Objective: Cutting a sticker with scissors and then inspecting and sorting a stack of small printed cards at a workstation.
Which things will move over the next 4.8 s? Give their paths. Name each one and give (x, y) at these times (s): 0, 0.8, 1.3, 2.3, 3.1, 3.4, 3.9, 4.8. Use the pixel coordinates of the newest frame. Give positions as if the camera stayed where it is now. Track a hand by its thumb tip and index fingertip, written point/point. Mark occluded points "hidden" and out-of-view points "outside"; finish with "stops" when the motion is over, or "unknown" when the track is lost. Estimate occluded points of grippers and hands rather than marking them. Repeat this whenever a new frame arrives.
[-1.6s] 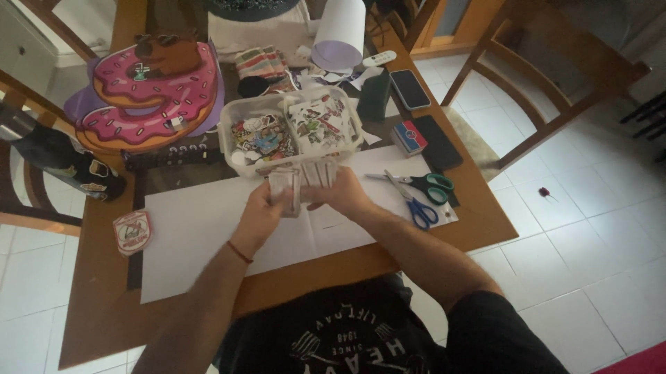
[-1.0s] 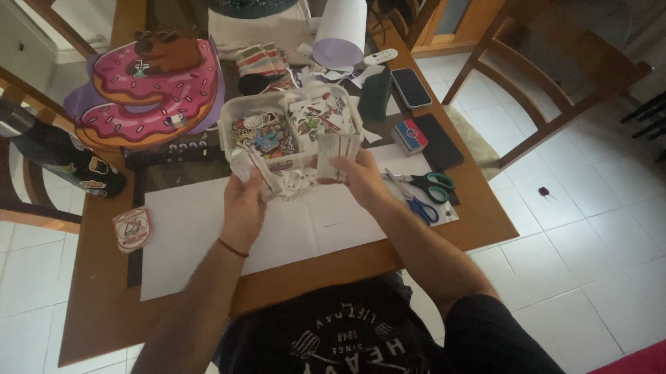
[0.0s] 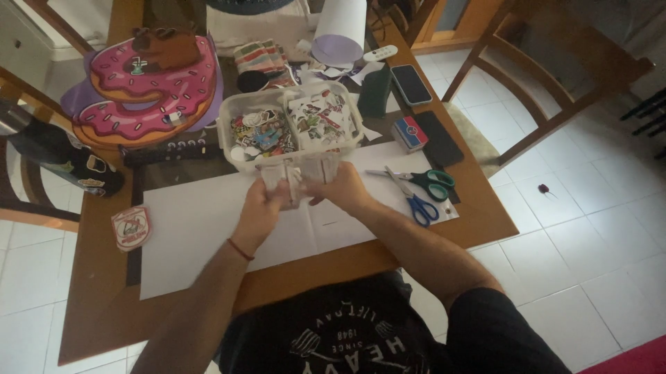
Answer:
stack of small clear zip bags with red stripes: (281, 185) (266, 175) (287, 190) (263, 176) (285, 187) (264, 175) (260, 174) (277, 186)
stack of small clear zip bags with red stripes: (321, 171) (326, 163) (321, 172) (325, 162) (321, 170) (327, 164) (332, 157) (320, 169)
left hand: (283, 180)/(281, 172) (271, 169)/(266, 155) (292, 185)/(294, 177) (271, 166)/(270, 155) (289, 183)/(288, 169) (273, 169)/(269, 153) (263, 166)/(260, 153) (283, 178)/(281, 164)
right hand: (301, 188)/(306, 170) (317, 169)/(315, 159) (299, 188)/(304, 172) (317, 167)/(316, 156) (298, 184)/(304, 169) (310, 169)/(307, 161) (320, 166)/(315, 153) (305, 185)/(307, 171)

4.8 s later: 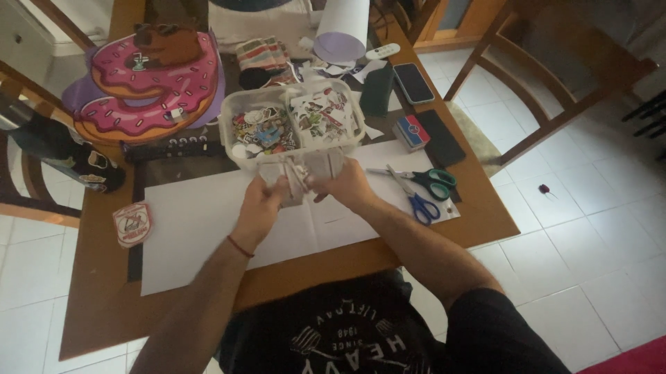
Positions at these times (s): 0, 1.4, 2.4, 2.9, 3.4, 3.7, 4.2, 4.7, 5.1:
stack of small clear zip bags with red stripes: (280, 183) (287, 186) (264, 174) (281, 183) (281, 182) (264, 172) (264, 172) (286, 186) (273, 178)
stack of small clear zip bags with red stripes: (324, 166) (327, 165) (336, 156) (328, 163) (327, 165) (337, 153) (339, 149) (328, 164) (333, 161)
left hand: (286, 175)/(284, 161) (293, 179)/(295, 169) (271, 165)/(266, 153) (284, 169)/(283, 156) (285, 172)/(286, 157) (268, 164)/(262, 148) (269, 162)/(261, 145) (292, 174)/(292, 179) (276, 171)/(271, 153)
right hand: (308, 182)/(310, 168) (305, 181)/(312, 165) (322, 162)/(322, 153) (311, 175)/(316, 163) (305, 177)/(313, 162) (328, 154)/(323, 147) (330, 157)/(331, 143) (301, 178)/(311, 162) (317, 163)/(316, 162)

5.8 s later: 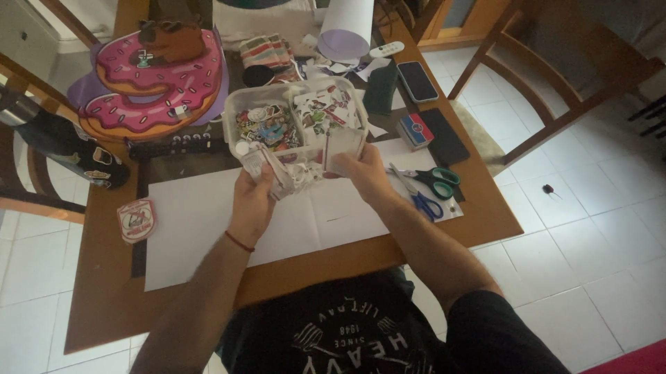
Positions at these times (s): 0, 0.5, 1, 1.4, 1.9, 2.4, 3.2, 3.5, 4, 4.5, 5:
stack of small clear zip bags with red stripes: (266, 170) (286, 182) (275, 174) (267, 170) (271, 173) (293, 188) (271, 173) (275, 176) (294, 188) (268, 172) (270, 172)
stack of small clear zip bags with red stripes: (343, 149) (326, 162) (337, 157) (344, 149) (338, 151) (326, 164) (343, 150) (339, 151) (325, 165) (339, 154) (341, 151)
left hand: (270, 159)/(265, 148) (292, 173)/(292, 170) (276, 164)/(277, 155) (270, 158)/(262, 143) (279, 159)/(272, 143) (297, 175)/(303, 176) (269, 160)/(271, 151) (281, 164)/(278, 149) (302, 183)/(303, 173) (273, 166)/(275, 160) (274, 161)/(267, 145)
right hand: (328, 156)/(327, 144) (309, 178)/(315, 166) (321, 163)/(320, 158) (329, 156)/(324, 147) (323, 162)/(323, 152) (303, 183)/(313, 170) (333, 156)/(324, 149) (324, 160)/(325, 150) (303, 182)/(313, 168) (327, 156)/(322, 148) (321, 158)/(321, 146)

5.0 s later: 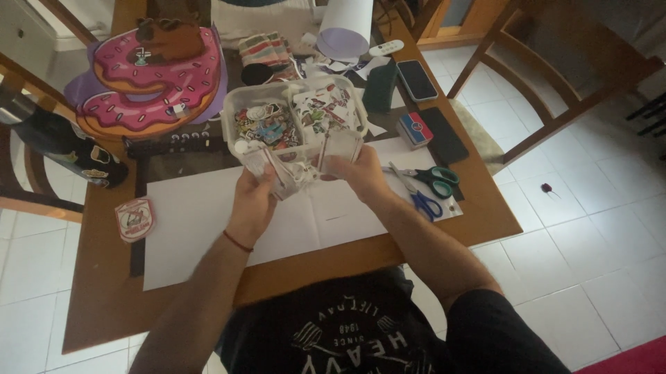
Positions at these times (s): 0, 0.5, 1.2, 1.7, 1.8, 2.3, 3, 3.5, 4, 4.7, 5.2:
stack of small clear zip bags with red stripes: (268, 171) (285, 181) (276, 174) (268, 172) (269, 173) (290, 186) (268, 175) (274, 176) (294, 188) (268, 171) (280, 179)
stack of small clear zip bags with red stripes: (340, 151) (332, 155) (342, 153) (341, 153) (339, 153) (325, 165) (340, 154) (339, 152) (327, 165) (344, 148) (336, 151)
left hand: (273, 160)/(265, 145) (290, 172)/(292, 163) (282, 161)/(287, 155) (272, 161)/(268, 145) (274, 161)/(268, 145) (297, 177)/(298, 177) (273, 162)/(268, 152) (281, 163)/(275, 148) (298, 185)/(300, 181) (272, 162)/(268, 148) (284, 168)/(287, 161)
right hand: (320, 158)/(320, 146) (313, 168)/(320, 157) (325, 153)/(322, 160) (326, 162)/(323, 141) (321, 162)/(322, 141) (302, 186)/(311, 167) (330, 149)/(323, 144) (328, 157)/(327, 144) (307, 178)/(317, 168) (336, 151)/(333, 140) (323, 162)/(326, 150)

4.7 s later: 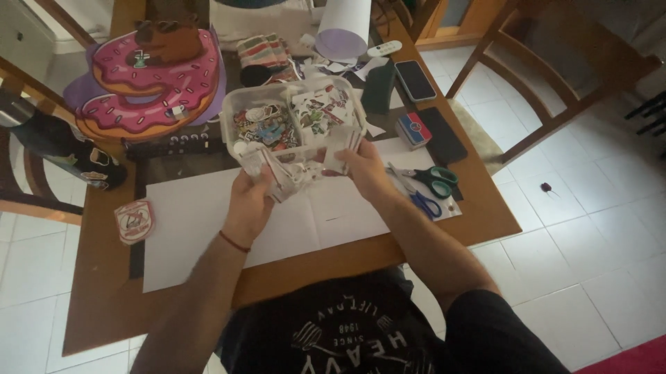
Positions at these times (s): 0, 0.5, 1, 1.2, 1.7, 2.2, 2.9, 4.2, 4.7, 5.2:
stack of small clear zip bags with red stripes: (266, 171) (279, 179) (291, 188) (290, 188) (264, 170) (266, 172) (278, 180) (288, 184) (263, 172) (284, 182)
stack of small clear zip bags with red stripes: (342, 148) (335, 150) (327, 162) (325, 163) (337, 149) (337, 148) (331, 160) (325, 163) (336, 148) (326, 160)
left hand: (271, 162)/(267, 148) (282, 168)/(286, 161) (296, 177)/(298, 184) (297, 177)/(300, 183) (274, 167)/(263, 146) (267, 166)/(261, 150) (283, 167)/(281, 156) (294, 176)/(296, 174) (268, 160)/(258, 143) (285, 172)/(286, 163)
right hand: (334, 151)/(332, 139) (321, 162)/(325, 150) (305, 176)/(314, 161) (305, 181)/(316, 168) (326, 153)/(322, 144) (326, 156)/(329, 144) (318, 163)/(318, 161) (303, 180)/(313, 170) (330, 154)/(332, 139) (312, 167)/(316, 157)

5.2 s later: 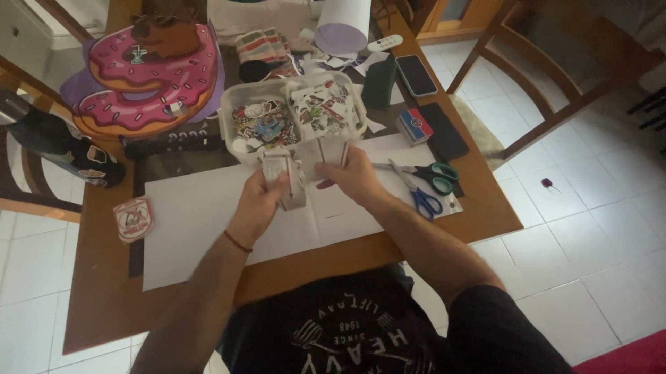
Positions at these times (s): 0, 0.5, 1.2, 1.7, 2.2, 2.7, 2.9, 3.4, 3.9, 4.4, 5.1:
stack of small clear zip bags with red stripes: (283, 180) (288, 183) (265, 172) (277, 178) (279, 179) (270, 172) (277, 177) (288, 182) (269, 171) stops
left hand: (284, 169)/(285, 160) (293, 175)/(296, 173) (264, 157)/(258, 145) (281, 160)/(282, 158) (284, 173)/(285, 169) (274, 158)/(267, 141) (277, 163)/(276, 153) (295, 172)/(296, 170) (275, 158)/(266, 141) (273, 161)/(270, 147) (278, 165)/(274, 152)
right hand: (312, 165)/(315, 154) (306, 174)/(313, 160) (321, 158)/(317, 147) (311, 167)/(317, 155) (312, 165)/(316, 156) (321, 158)/(321, 144) (320, 159)/(321, 147) (303, 178)/(312, 165) (325, 157)/(321, 148) stops

